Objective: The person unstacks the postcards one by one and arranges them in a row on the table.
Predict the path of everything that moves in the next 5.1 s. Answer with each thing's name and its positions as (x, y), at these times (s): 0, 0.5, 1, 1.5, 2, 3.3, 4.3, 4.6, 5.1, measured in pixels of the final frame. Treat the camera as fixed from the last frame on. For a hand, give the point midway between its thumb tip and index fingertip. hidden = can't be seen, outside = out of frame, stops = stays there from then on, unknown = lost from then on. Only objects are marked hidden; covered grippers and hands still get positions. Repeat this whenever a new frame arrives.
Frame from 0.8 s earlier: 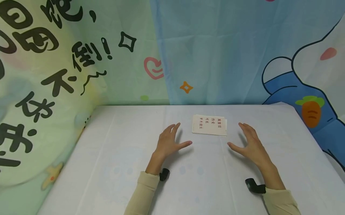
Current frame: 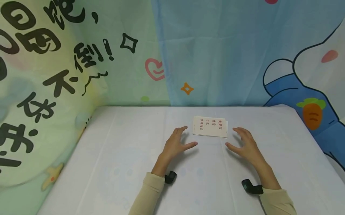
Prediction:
left hand: (198, 134) (199, 134) (200, 134) (200, 132) (201, 131) (201, 129) stops
right hand: (235, 136) (233, 135) (233, 135) (232, 134) (230, 134) (230, 132) stops

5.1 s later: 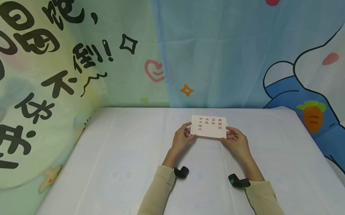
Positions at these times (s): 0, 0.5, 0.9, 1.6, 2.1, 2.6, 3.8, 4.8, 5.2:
cream postcard with sparse red text: (209, 127) (208, 128) (207, 129) (198, 131) (192, 133) (189, 133) (175, 136) (161, 140) (155, 142)
left hand: (200, 128) (200, 129) (198, 131) (190, 134) (184, 136) (180, 137) (167, 139) (154, 143) (149, 143)
right hand: (229, 132) (229, 133) (228, 134) (221, 136) (215, 138) (211, 138) (197, 140) (183, 143) (178, 144)

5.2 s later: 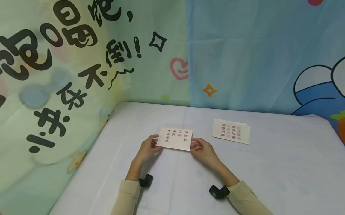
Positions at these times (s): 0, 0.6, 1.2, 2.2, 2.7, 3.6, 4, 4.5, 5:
cream postcard with sparse red text: (175, 139) (168, 140) (162, 142) (153, 143) (153, 143) stops
left hand: (168, 140) (162, 142) (156, 143) (146, 144) (147, 145) (150, 143) (155, 143) (163, 143) (172, 146)
right hand: (197, 144) (191, 145) (186, 147) (176, 148) (175, 148) (178, 150) (182, 148) (189, 147) (197, 145)

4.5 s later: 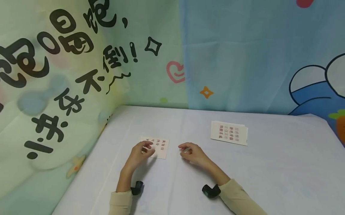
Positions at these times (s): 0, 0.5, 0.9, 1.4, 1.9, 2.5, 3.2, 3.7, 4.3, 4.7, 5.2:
left hand: (161, 146) (170, 148) (176, 149) (183, 150) (190, 151) (196, 152) (202, 150) (207, 148) (212, 142) (214, 139) (218, 135)
right hand: (187, 149) (194, 147) (201, 146) (208, 146) (217, 147) (228, 146) (239, 142) (246, 141) (253, 138) stops

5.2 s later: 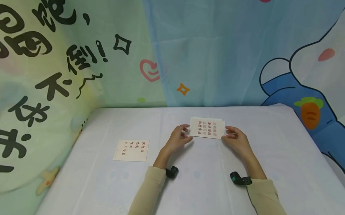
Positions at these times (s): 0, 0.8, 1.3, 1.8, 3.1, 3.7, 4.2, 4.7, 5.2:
cream postcard with dense red text: (206, 128) (206, 128) (207, 129) (206, 129) (207, 132) (206, 135) (203, 137) (199, 139) (196, 140)
left hand: (197, 131) (197, 130) (198, 131) (197, 131) (197, 134) (195, 136) (193, 138) (189, 141) (186, 142)
right hand: (229, 131) (228, 133) (227, 133) (227, 132) (228, 135) (227, 138) (225, 140) (221, 142) (218, 143)

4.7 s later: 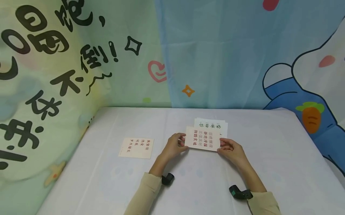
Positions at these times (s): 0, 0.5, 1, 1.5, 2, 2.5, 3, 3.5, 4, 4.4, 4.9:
cream postcard with dense red text: (203, 139) (200, 139) (195, 140) (190, 141) (186, 143) (183, 145) (178, 146) (174, 147) (171, 147) stops
left hand: (193, 140) (190, 141) (186, 142) (181, 143) (177, 146) (173, 147) (169, 148) (165, 149) (162, 149) stops
right hand: (224, 143) (222, 144) (217, 145) (212, 145) (209, 147) (205, 148) (200, 149) (197, 149) (194, 149) stops

